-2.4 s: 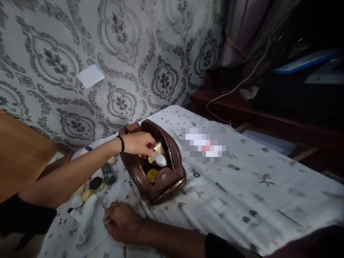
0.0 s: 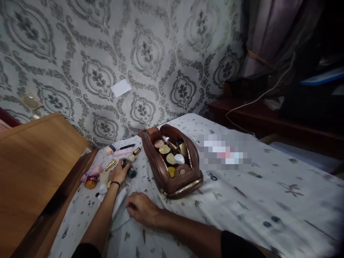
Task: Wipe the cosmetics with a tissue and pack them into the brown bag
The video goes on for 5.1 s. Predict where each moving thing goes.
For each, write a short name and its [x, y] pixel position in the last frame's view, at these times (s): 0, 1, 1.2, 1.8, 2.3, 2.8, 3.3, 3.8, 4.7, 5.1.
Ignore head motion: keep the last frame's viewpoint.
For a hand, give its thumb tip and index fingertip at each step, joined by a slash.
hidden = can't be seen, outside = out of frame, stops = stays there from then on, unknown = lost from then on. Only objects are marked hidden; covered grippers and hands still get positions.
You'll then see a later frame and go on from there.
dark green bottle: [130, 168] [120, 168] [122, 169] [126, 181] [128, 185] [124, 192] [120, 192] [127, 194] [126, 191] [117, 186]
white tissue: [120, 204] [120, 204] [120, 204] [115, 203] [123, 184] [124, 175] [117, 179] [123, 183] [125, 183] [116, 180]
left hand: [128, 163]/[126, 160] [126, 164]/[123, 158] [131, 165]/[128, 158] [118, 210]/[117, 201] [123, 184]/[124, 175] [130, 174]/[126, 168] [116, 171]/[127, 178] [124, 177]/[129, 175] [126, 178]/[130, 175] [111, 173]/[125, 178]
right hand: [129, 211]/[124, 211] [133, 181]/[134, 177] unknown

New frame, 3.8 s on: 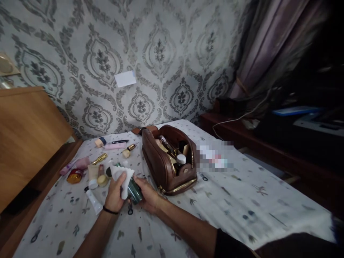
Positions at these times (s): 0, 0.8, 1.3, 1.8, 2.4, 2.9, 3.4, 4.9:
dark green bottle: [133, 189] [132, 186] [124, 180] [126, 179] [121, 177] [127, 163] [123, 176] [129, 180]
white tissue: [123, 178] [125, 178] [115, 174] [126, 176] [117, 174] [128, 181] [120, 174] [118, 181]
left hand: [125, 172]/[127, 169] [128, 172]/[128, 170] [110, 166]/[122, 172] [129, 173]/[127, 170] [111, 165]/[122, 174] [130, 180]/[130, 170] [111, 166]/[126, 169] [122, 176]/[125, 168]
right hand: [132, 173]/[127, 183] [131, 176]/[126, 178] [124, 187]/[125, 182] [128, 179]/[126, 178] [123, 184]/[123, 184] [132, 174]/[132, 172] [124, 184]/[124, 181] [132, 172]/[135, 173]

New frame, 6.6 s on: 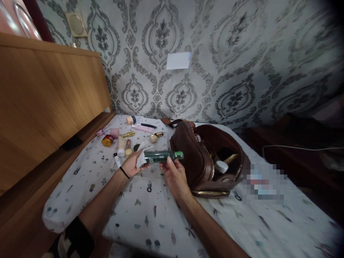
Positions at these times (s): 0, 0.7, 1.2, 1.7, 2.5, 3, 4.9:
dark green bottle: [162, 156] [164, 158] [154, 183] [151, 183] [153, 171] [156, 170] hidden
white tissue: [142, 156] [150, 164] [151, 161] [146, 160] hidden hidden [135, 167]
left hand: [146, 147]/[150, 153] [156, 154]/[157, 158] [153, 151]/[154, 150] [151, 150]/[152, 151] [154, 166]/[154, 165] [150, 151]/[154, 148] unknown
right hand: [169, 157]/[168, 158] [161, 159]/[161, 157] [150, 172]/[150, 168] [146, 176]/[145, 175] [158, 162]/[158, 166] [159, 161]/[158, 166] [215, 169]/[222, 147]

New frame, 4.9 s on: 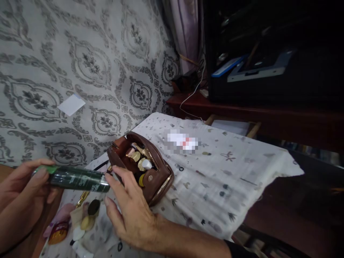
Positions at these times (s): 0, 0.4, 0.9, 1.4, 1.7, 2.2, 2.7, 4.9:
dark green bottle: hidden [88, 158] [118, 154] [125, 157] [127, 159] [127, 160] [129, 158] [125, 157]
right hand: [106, 201]/[104, 175] [114, 206]/[109, 191] [115, 205]/[108, 198] [113, 214]/[106, 198] [119, 213]/[108, 198] [118, 208]/[114, 201] [114, 206]/[111, 199] unknown

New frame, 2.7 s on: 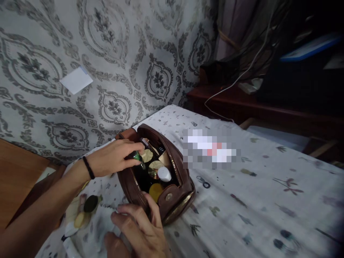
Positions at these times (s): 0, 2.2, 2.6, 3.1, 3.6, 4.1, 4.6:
dark green bottle: [138, 159] [133, 156] [132, 156] [133, 159] [132, 158] [134, 160] [133, 156]
left hand: [140, 160]/[142, 157] [131, 161]/[137, 155] [129, 162]/[136, 153] [127, 160]/[128, 156] [123, 161]/[127, 156] [125, 162]/[128, 158] [112, 159]/[125, 147]

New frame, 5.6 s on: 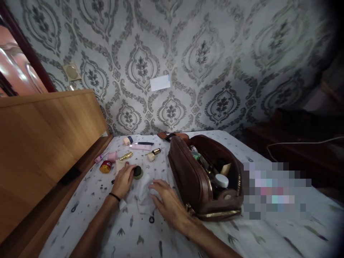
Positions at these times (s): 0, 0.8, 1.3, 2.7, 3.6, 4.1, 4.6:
white tissue: [144, 193] [144, 193] [144, 193] [144, 193] [144, 171] [129, 168] [134, 169]
pale pink tube: [141, 147] [141, 147] [141, 147] [148, 174] [152, 188] [142, 197] [150, 191]
left hand: [133, 171]/[137, 168] [133, 161]/[136, 159] [140, 150]/[139, 145] [152, 201]/[149, 180] [149, 174]/[149, 168] [134, 165]/[134, 167] [140, 173]/[135, 162]
right hand: [154, 196]/[147, 188] [150, 193]/[144, 186] [150, 193]/[145, 187] [164, 175]/[162, 176] [160, 187]/[156, 181] [151, 199]/[145, 188] [155, 189]/[150, 183]

